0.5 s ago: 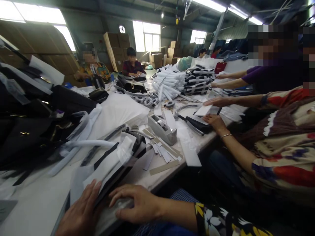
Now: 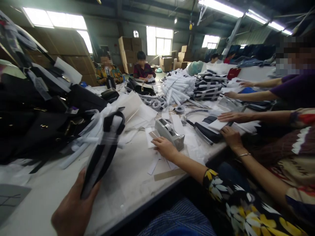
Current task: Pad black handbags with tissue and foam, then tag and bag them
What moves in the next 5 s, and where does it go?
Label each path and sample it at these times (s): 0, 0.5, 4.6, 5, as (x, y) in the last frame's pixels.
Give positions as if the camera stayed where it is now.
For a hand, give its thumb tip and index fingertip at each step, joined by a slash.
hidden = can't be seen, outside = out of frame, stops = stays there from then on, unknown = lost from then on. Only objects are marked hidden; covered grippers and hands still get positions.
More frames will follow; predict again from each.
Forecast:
black handbag with white padding: (104, 152) (109, 151) hidden (130, 163)
white tissue strip: (151, 138) (150, 137) (131, 175) (126, 166)
right hand: (155, 148)/(151, 143) (150, 137)/(151, 139) (129, 184)/(129, 169) (134, 202)/(124, 194)

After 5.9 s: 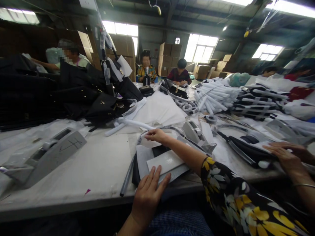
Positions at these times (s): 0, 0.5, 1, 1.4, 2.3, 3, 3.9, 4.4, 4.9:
black handbag with white padding: (161, 163) (164, 159) (163, 163) (163, 161) (163, 163) (170, 166) (172, 166) stops
white tissue strip: (149, 141) (152, 161) (144, 141) (147, 134) (155, 139) (155, 134) (167, 178) (166, 176) (163, 165)
left hand: (159, 184)/(170, 175) (160, 183)/(170, 174) (160, 183)/(170, 174) (161, 182)/(171, 174) (159, 183)/(170, 174) (165, 191)/(176, 181) (168, 192)/(170, 186) (168, 193)/(170, 186) (165, 193)/(175, 182)
right hand: (145, 138)/(145, 139) (159, 160)/(154, 163) (145, 137)/(142, 136) (144, 121)/(143, 121) (158, 134)/(156, 134) (153, 113)/(152, 116) (175, 182)/(168, 179) (168, 182)/(166, 179) (164, 163)/(164, 163)

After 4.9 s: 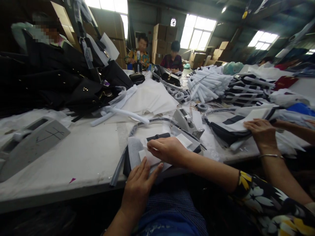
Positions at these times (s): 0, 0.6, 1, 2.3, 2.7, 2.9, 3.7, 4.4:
white tissue strip: (150, 151) (143, 130) (140, 126) (151, 157) (151, 155) (151, 155) (152, 161) (153, 161)
right hand: (150, 149)/(151, 149) (139, 124)/(140, 123) (135, 114)/(137, 114) (162, 174)/(157, 172) (162, 178)/(158, 175) (159, 170)/(157, 166) (170, 171)/(163, 165) (162, 195)/(156, 194)

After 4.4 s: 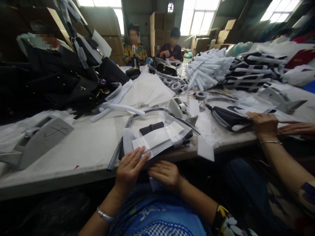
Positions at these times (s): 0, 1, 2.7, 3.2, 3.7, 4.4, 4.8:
black handbag with white padding: (155, 139) (150, 136) hidden hidden hidden (137, 138) (139, 137)
white tissue strip: (145, 147) (141, 144) hidden hidden hidden (130, 142) (133, 141)
piece of clear tape: hidden hidden hidden (196, 124) (184, 129) (135, 142) (136, 139)
left hand: (141, 161)/(149, 154) (137, 162)/(143, 156) unknown
right hand: (154, 177)/(148, 176) (144, 148)/(141, 148) (194, 99)/(190, 106) (199, 122)/(197, 127) (192, 132)/(186, 133) (133, 142)/(139, 138) (133, 140)/(138, 131)

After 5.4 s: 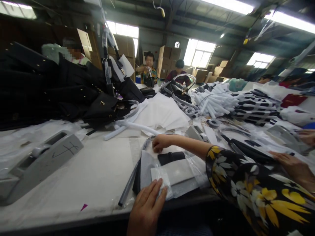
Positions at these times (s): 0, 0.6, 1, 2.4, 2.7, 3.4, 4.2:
black handbag with white padding: (170, 172) (169, 174) (174, 175) hidden hidden (177, 151) (179, 187)
coiled strap in plastic wrap: (213, 123) (213, 123) (213, 123) (213, 123) (206, 120) (208, 114) (166, 122)
right hand: (152, 156)/(154, 155) (152, 165)/(152, 159) (175, 170)/(170, 159) (213, 119)/(205, 118) (213, 117)/(214, 118) (223, 115)/(212, 115) (191, 129)/(176, 126)

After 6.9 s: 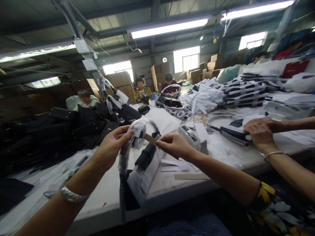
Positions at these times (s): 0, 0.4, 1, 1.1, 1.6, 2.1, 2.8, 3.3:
black handbag with white padding: (144, 170) (145, 174) (144, 174) (144, 175) (141, 176) (141, 178) stops
coiled strap in plastic wrap: (138, 133) (145, 131) (146, 128) (147, 128) (145, 130) (149, 128) (146, 131) (146, 133)
brown cardboard strip: (158, 144) (152, 141) (150, 140) (147, 136) (142, 134) (144, 135) (139, 137) (136, 140)
left hand: (135, 131)/(134, 127) (143, 135)/(140, 129) (144, 135)/(135, 120) (143, 134)/(122, 116) (141, 133)/(138, 129) (146, 136)/(140, 130) (141, 138)/(138, 136) (136, 139)/(135, 138)
right hand: (157, 143)/(158, 146) (143, 138)/(143, 138) (141, 131)/(142, 136) (140, 130)/(143, 136) (150, 140)/(145, 132) (147, 133)/(142, 137) (144, 136)/(143, 140) (139, 139)/(140, 138)

